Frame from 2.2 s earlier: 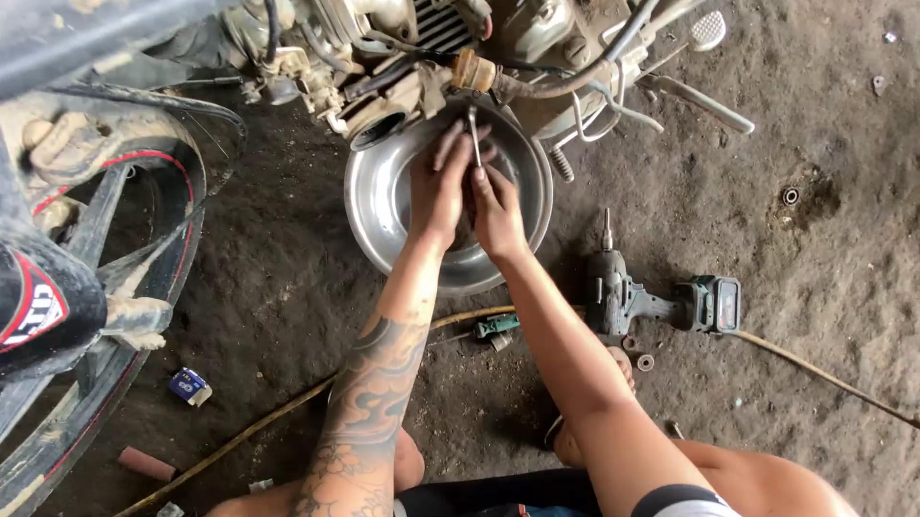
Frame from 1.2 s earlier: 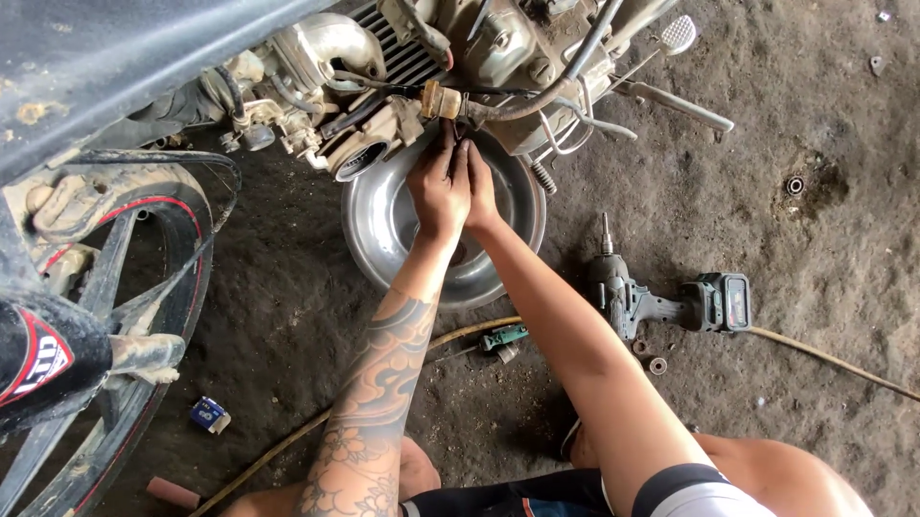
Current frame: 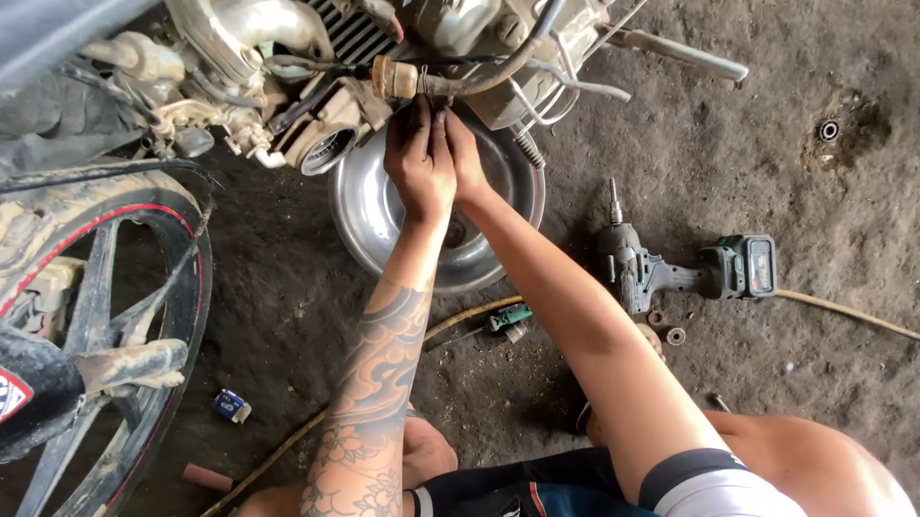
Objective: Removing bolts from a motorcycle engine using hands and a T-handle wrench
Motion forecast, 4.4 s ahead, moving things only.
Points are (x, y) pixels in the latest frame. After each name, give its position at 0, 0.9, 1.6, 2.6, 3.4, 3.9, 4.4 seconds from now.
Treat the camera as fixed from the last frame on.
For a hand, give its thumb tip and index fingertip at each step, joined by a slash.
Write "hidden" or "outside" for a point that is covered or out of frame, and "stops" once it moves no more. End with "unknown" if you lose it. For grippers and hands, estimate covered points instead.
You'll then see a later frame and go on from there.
small metal combination wrench: (438, 106) (444, 126) (437, 110) (443, 124) (489, 173) (497, 200) (446, 141)
left hand: (437, 111)/(425, 98) (449, 140)/(430, 109) (440, 117)/(422, 98) (444, 126)/(425, 96) (435, 132)/(431, 125) (428, 93)/(419, 101) (448, 140)/(432, 123)
right hand: (434, 128)/(423, 131) (459, 154)/(446, 152) (443, 121)/(427, 102) (453, 163)/(447, 130) (463, 175)/(475, 176) (474, 196)/(485, 211) (449, 168)/(448, 166)

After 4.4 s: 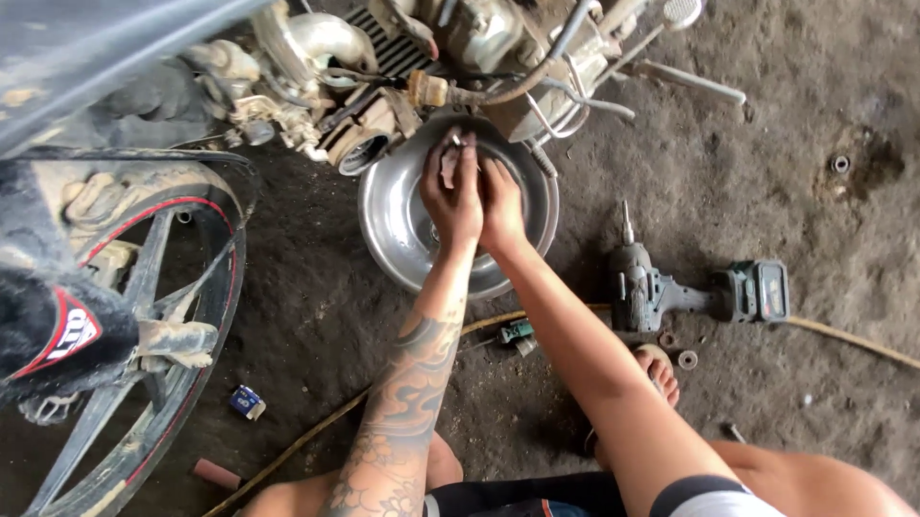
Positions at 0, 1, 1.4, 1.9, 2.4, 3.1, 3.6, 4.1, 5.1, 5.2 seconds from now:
small metal combination wrench: (469, 149) (467, 119) (474, 182) (462, 131) (468, 138) (464, 135) (477, 158) (467, 138) (477, 154) (475, 151)
left hand: (470, 146)/(457, 132) (461, 117)/(451, 105) (465, 136)/(454, 121) (469, 135)/(451, 111) (466, 124)/(454, 104) (466, 136)/(448, 110) (487, 144)/(465, 133) (471, 147)/(451, 122) (465, 123)/(460, 112) (460, 127)/(457, 114)
right hand: (470, 174)/(469, 173) (466, 138)/(464, 136) (474, 192)/(477, 174) (466, 177)/(471, 156) (466, 174)/(470, 152) (467, 166)/(472, 170) (487, 189)/(496, 196) (469, 177)/(481, 177) (474, 159)/(466, 148) (478, 151)/(472, 139)

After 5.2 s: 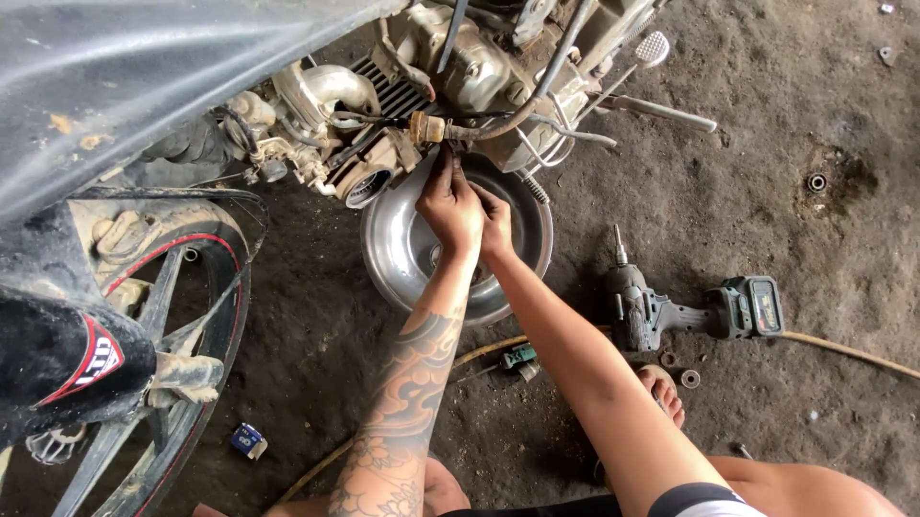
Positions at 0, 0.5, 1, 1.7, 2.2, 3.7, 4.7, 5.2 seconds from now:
small metal combination wrench: (469, 184) (462, 171) (491, 187) (467, 184) (477, 187) (470, 184) (490, 247) (497, 253)
left hand: (453, 162)/(450, 151) (460, 169)/(451, 155) (452, 169)/(454, 163) (464, 171)/(448, 147) (461, 160)/(444, 145) (450, 170)/(452, 155) (448, 143)/(441, 155) (456, 143)/(449, 151)
right hand: (472, 184)/(466, 173) (470, 196)/(465, 196) (492, 193)/(487, 185) (469, 206)/(468, 188) (472, 197)/(472, 182) (471, 203)/(473, 185) (481, 251)/(487, 252) (480, 248)/(493, 254)

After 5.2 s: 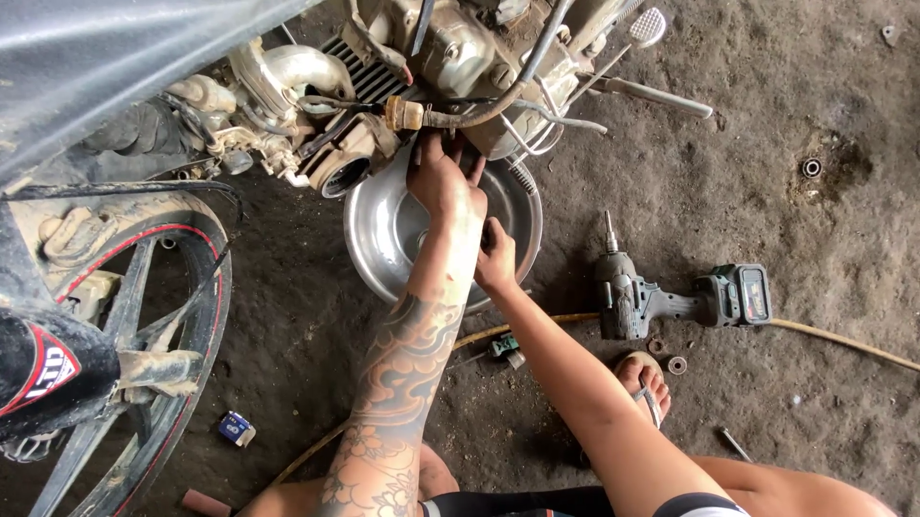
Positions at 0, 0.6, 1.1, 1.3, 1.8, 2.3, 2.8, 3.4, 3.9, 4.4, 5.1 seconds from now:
small metal combination wrench: (484, 237) (490, 237) (458, 166) (459, 157) (453, 150) (439, 166) (455, 159) (455, 157) (455, 170) (442, 164) (430, 177)
left hand: (438, 123)/(433, 131) (435, 122)/(428, 137) (431, 154)/(417, 145) (450, 147)/(427, 129) (438, 139)/(429, 130) (430, 139)/(434, 133) (449, 158)/(423, 136) (445, 144)/(428, 130) (433, 155)/(418, 134) (412, 141)/(422, 134) (391, 211)/(395, 209)
right hand: (467, 232)/(480, 238) (468, 235)/(480, 240) (472, 177)/(462, 190) (464, 156)/(456, 171) (451, 149)/(443, 166) (440, 172)/(434, 142) (454, 186)/(456, 177) (448, 167)/(447, 164) (463, 193)/(454, 181) (450, 179)/(441, 159) (422, 125)/(426, 145)

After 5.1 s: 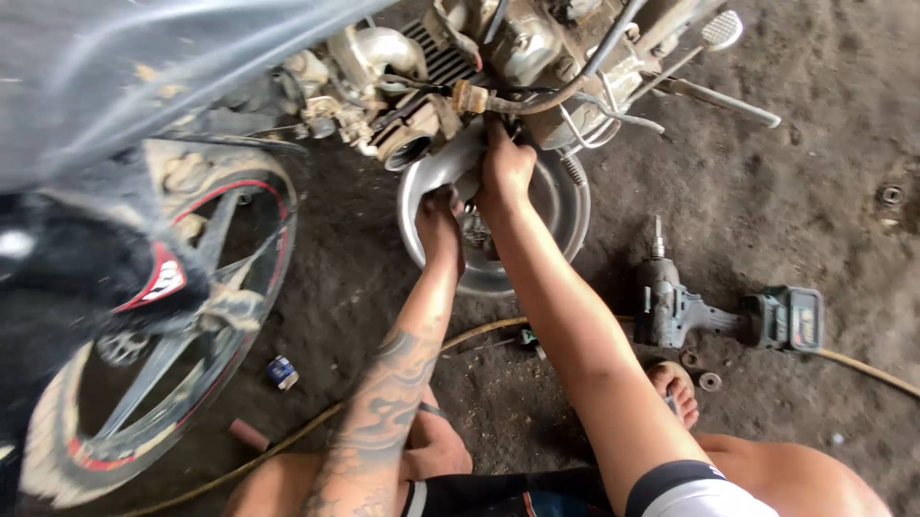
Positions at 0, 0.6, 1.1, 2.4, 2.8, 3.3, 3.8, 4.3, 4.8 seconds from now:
small metal combination wrench: (488, 160) (477, 168) (462, 168) (461, 164) (466, 171) (479, 176) (521, 189) (538, 192) (518, 141)
left hand: (447, 189)/(451, 189) (506, 364)/(502, 329) (518, 408)/(516, 378) (511, 398)/(510, 364) (514, 394)/(512, 365) (476, 327)/(465, 336) (499, 164)/(494, 161) (512, 153)/(519, 151) (508, 146)/(491, 123)
right hand: (487, 110)/(488, 130) (495, 119)/(498, 135) (496, 113)/(490, 128) (493, 113)/(503, 134) (489, 118)/(499, 133) (511, 119)/(511, 147) (528, 199)/(506, 169) (541, 198)/(507, 162) (525, 173)/(525, 144)

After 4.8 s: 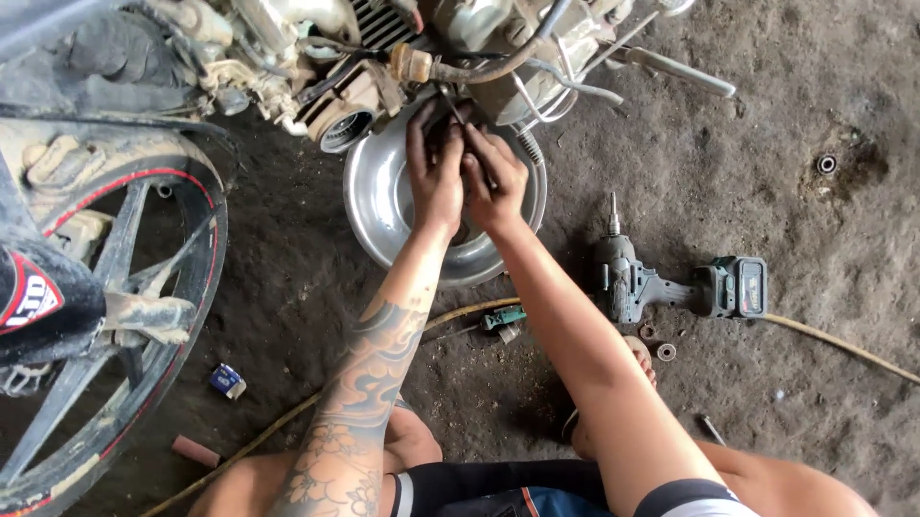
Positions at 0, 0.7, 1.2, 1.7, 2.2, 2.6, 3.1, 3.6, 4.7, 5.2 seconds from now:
left hand: (450, 126)/(431, 101) (452, 126)/(433, 85) (476, 136)/(438, 102) (470, 149)/(436, 94) (462, 141)/(434, 90) (441, 130)/(427, 90) (460, 142)/(436, 114) (460, 130)/(433, 89) (467, 136)/(432, 91) (434, 123)/(433, 103)
right hand: (469, 156)/(468, 124) (456, 148)/(459, 118) (462, 167)/(463, 154) (467, 178)/(473, 161) (467, 167)/(468, 158) (469, 160)/(464, 150) (481, 181)/(493, 159) (462, 172)/(470, 133) (459, 169)/(464, 162) (456, 121)/(466, 112)

